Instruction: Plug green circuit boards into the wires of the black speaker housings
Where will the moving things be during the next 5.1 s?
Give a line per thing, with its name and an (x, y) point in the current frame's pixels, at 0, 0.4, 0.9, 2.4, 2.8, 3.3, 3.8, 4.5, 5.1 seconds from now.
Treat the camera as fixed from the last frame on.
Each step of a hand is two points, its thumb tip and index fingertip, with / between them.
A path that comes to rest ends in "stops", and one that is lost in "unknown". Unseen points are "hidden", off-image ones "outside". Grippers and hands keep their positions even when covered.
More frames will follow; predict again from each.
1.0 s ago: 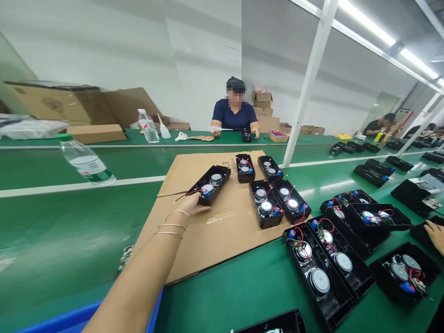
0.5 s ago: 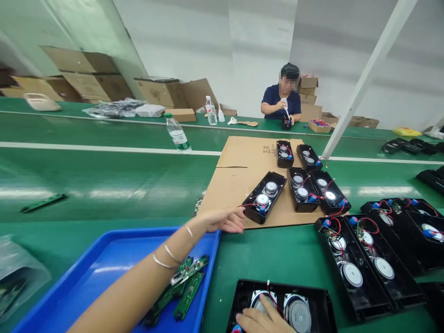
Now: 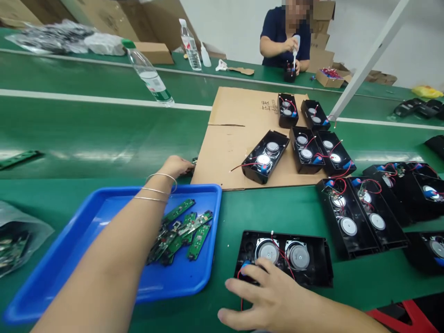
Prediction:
green circuit board: (192, 166) (183, 161) (228, 263) (221, 270) (227, 274) (229, 269) (242, 313) (268, 267) (266, 264)
left hand: (201, 158)/(199, 158) (192, 154)/(189, 153) (234, 275)/(223, 268) (213, 281)/(218, 261) (222, 291)/(228, 263) (222, 284)/(229, 270) outside/(249, 295) (269, 272)/(272, 258) (271, 269)/(274, 255)
right hand: (238, 307)/(228, 312) (247, 303)/(229, 295) (239, 264)/(235, 273) (239, 267)/(236, 290) (241, 265)/(238, 287) (237, 276)/(236, 291) (298, 279)/(291, 293) (284, 263)/(280, 272) (284, 265)/(279, 273)

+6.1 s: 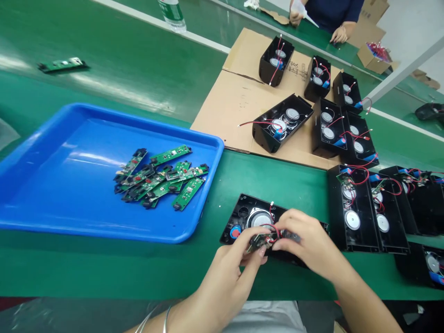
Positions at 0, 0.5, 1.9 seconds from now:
right hand: (270, 234)/(268, 232) (294, 219)/(286, 229) (278, 237)/(274, 246)

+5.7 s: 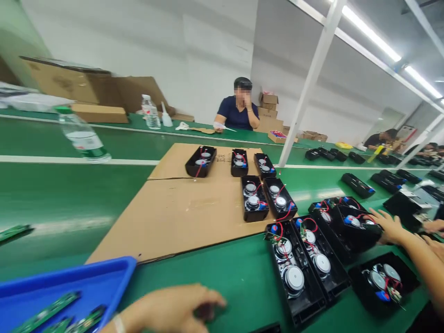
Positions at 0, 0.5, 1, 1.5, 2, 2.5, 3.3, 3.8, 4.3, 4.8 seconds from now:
black speaker housing: (355, 225) (325, 221) stops
black speaker housing: (258, 329) (258, 329) outside outside outside outside outside outside (202, 301) (201, 298)
green circuit board: (14, 233) (14, 233) (44, 233) outside outside outside outside outside outside outside
left hand: outside/(223, 302) (94, 218)/(88, 212) (40, 243)/(36, 242) outside outside outside outside outside outside outside/(157, 322)

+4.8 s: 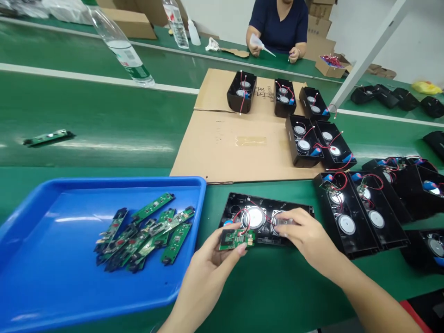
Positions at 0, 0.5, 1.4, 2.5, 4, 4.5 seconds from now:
green circuit board: (237, 240) (241, 225) (242, 227) (235, 230) (251, 225) (253, 227)
left hand: (245, 243)/(239, 228) (248, 228)/(246, 216) (250, 230)/(253, 216) (244, 233)/(238, 222) (257, 231)/(260, 222) (256, 230)/(262, 218)
right hand: (282, 230)/(274, 236) (260, 223)/(255, 232) (258, 223)/(259, 233) (276, 220)/(264, 213) (266, 231)/(264, 241) (266, 224)/(266, 236)

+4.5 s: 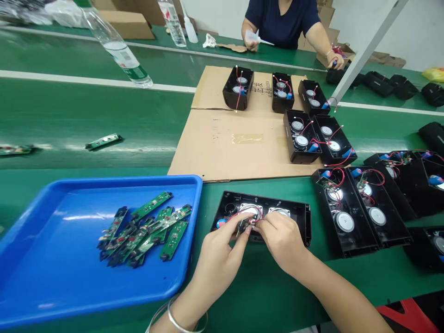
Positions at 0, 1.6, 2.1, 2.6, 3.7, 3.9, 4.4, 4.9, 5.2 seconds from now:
black speaker housing: (262, 218) outside outside (416, 172) stops
black speaker housing: (301, 136) (301, 136) (288, 152) hidden (265, 229) stops
green circuit board: (103, 142) (103, 142) (103, 142) (103, 142) (101, 122) (107, 145) (113, 304) (120, 276) (110, 262)
left hand: (248, 228)/(255, 215) (298, 144)/(297, 147) (294, 147)/(292, 155) unknown
right hand: (257, 222)/(260, 234) outside outside/(443, 184) outside (238, 215)/(240, 214) (231, 220)/(230, 223) (234, 233)/(229, 238) (237, 224)/(235, 226) (217, 232)/(215, 243)

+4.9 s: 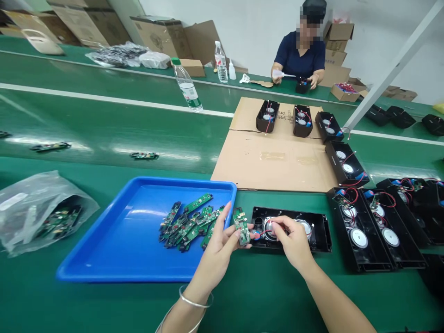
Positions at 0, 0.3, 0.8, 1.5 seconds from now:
green circuit board: (241, 227) (244, 218) (249, 216) (240, 217)
left hand: (243, 227)/(240, 209) (251, 227)/(256, 233) (252, 223)/(246, 241) (247, 226)/(245, 244)
right hand: (271, 222)/(267, 225) (258, 226)/(255, 235) (254, 226)/(254, 240) (280, 260)/(271, 209)

